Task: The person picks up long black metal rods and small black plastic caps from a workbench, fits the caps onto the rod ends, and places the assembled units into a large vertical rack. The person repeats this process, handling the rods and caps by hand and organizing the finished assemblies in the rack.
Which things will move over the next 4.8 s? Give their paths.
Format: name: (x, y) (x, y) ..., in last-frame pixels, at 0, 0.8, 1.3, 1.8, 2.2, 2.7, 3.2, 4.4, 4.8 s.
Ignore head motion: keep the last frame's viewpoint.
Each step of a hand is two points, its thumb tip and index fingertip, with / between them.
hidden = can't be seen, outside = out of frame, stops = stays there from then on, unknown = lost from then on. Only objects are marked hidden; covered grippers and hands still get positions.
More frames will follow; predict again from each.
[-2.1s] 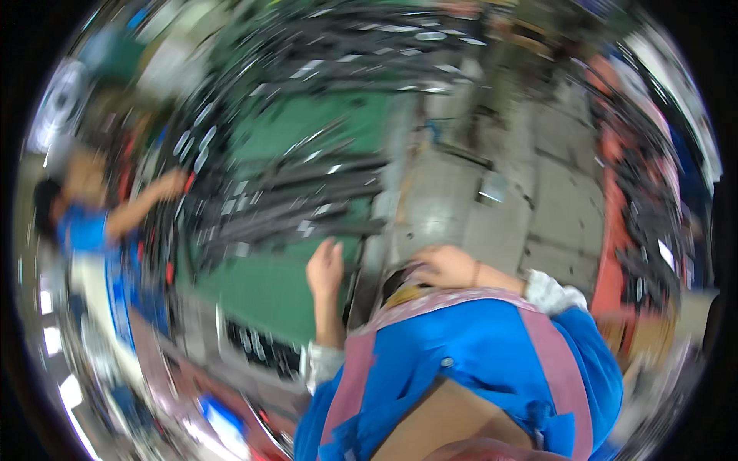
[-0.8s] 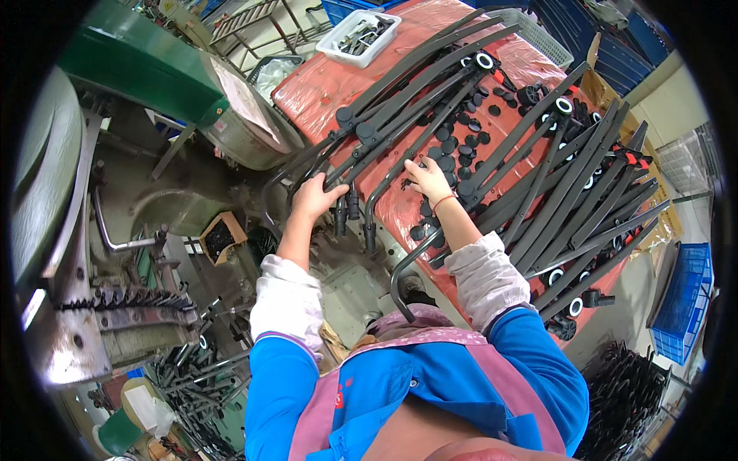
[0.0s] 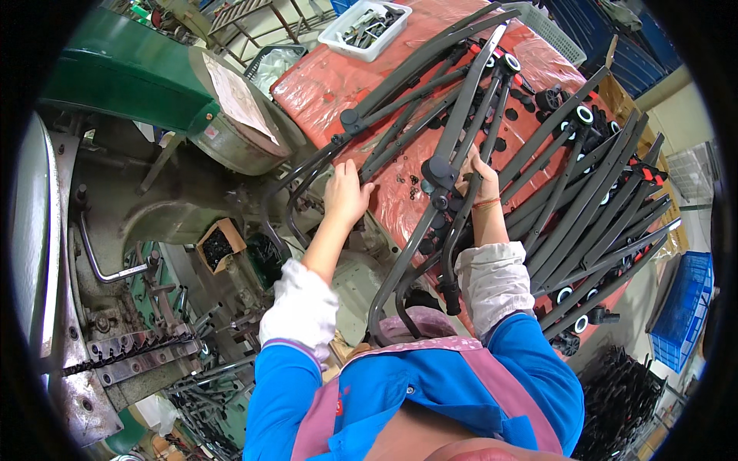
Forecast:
black hinged tube assembly: (444, 173) (436, 173) (437, 171) (424, 167) (430, 169) (448, 179) (476, 288) outside outside
black hinged tube assembly: (381, 115) (373, 130) (412, 171) (400, 167) (410, 171) (417, 176) (443, 281) outside (621, 453)
black hinged tube assembly: (351, 120) (351, 120) (351, 120) (373, 127) (392, 144) (390, 146) (435, 284) (608, 457) (631, 447)
left hand: (369, 182)/(352, 160) (381, 180)/(348, 128) (399, 175)/(388, 179) (378, 172)/(370, 162) (412, 207)/(409, 176) (426, 243)/(402, 188) (417, 373)/(412, 288) outside (617, 459)/(622, 449)
right hand: (478, 156)/(458, 132) (468, 156)/(452, 134) (475, 150)/(457, 139) (463, 145)/(450, 131) (460, 152)/(451, 132) (482, 156)/(473, 127) (551, 286)/(543, 247) outside outside

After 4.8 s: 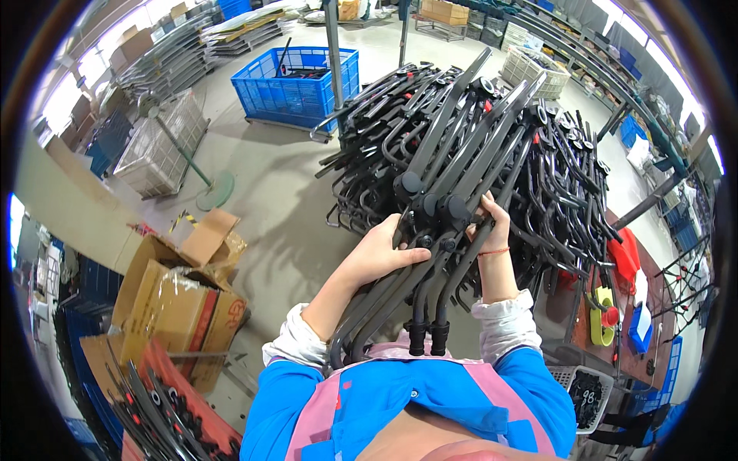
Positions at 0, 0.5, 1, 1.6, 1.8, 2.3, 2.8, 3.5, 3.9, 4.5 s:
black hinged tube assembly: (457, 210) (424, 114) (407, 104) (410, 132) (418, 131) (418, 131) hidden hidden hidden hidden
black hinged tube assembly: (429, 206) (405, 115) (393, 104) (399, 122) (399, 122) (399, 122) hidden hidden hidden hidden
black hinged tube assembly: (408, 187) (388, 103) (383, 96) (373, 108) (385, 109) (385, 109) hidden hidden hidden hidden
left hand: (427, 257)/(413, 229) (401, 125)/(390, 120) (385, 104)/(379, 109) (379, 130)/(364, 119) (378, 129)/(362, 118) (347, 125)/(342, 122) (340, 215)/(339, 214) (454, 303)/(452, 295) (498, 425)/(499, 421) outside
right hand: (491, 204)/(477, 184) (443, 100)/(433, 94) (420, 89)/(417, 91) (418, 118)/(435, 119) (413, 116)/(430, 110) (361, 58)/(361, 38) (416, 315)/(434, 325) (600, 424)/(606, 429) outside outside

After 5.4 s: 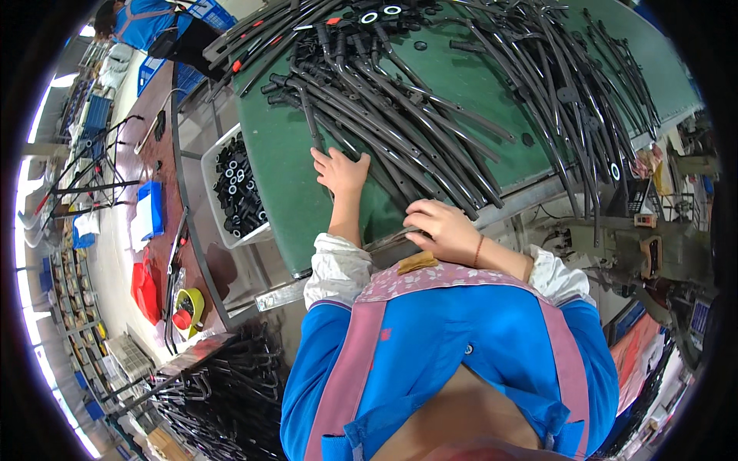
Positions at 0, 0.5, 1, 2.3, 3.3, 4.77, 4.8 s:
bent black metal rod: (321, 156) (321, 174) (316, 165) (316, 159) stops
bent black metal rod: (352, 150) (348, 186) (343, 178) (338, 165) (334, 165) (333, 156) (333, 156)
bent black metal rod: (369, 138) (371, 155) (372, 143) (353, 147) (345, 150) stops
bent black metal rod: (398, 133) (398, 133) (398, 133) (398, 133) (398, 133) (409, 146) (410, 147)
left hand: (361, 157)/(332, 153) (340, 157)/(328, 149) (348, 161)/(315, 144) (354, 150)/(318, 145) (347, 153)/(318, 145) (408, 177)/(415, 159) (410, 176)/(414, 160)
right hand: (412, 237)/(412, 227) (421, 215)/(425, 197) (408, 216)/(417, 204) (367, 199)/(373, 174) (363, 207)/(363, 172) (402, 224)/(405, 206) (406, 224)/(409, 206)

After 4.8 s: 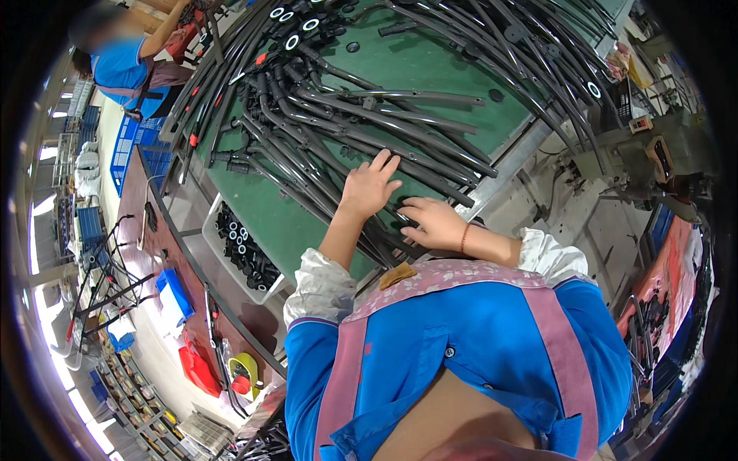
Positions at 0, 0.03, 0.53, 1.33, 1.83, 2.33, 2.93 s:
bent black metal rod: (381, 156) (382, 155) (371, 167) (370, 170) (376, 172) stops
left hand: (394, 182)/(393, 162) (396, 180)/(393, 164) (391, 178)/(400, 162) (406, 153)/(418, 134) (421, 157)/(423, 146) (420, 151)/(415, 118) (418, 137)/(410, 126)
right hand: (405, 232)/(401, 213) (409, 230)/(405, 212) (438, 218)/(437, 202) (436, 226)/(430, 204) (435, 231)/(429, 212) (444, 222)/(440, 206) (447, 221)/(443, 205)

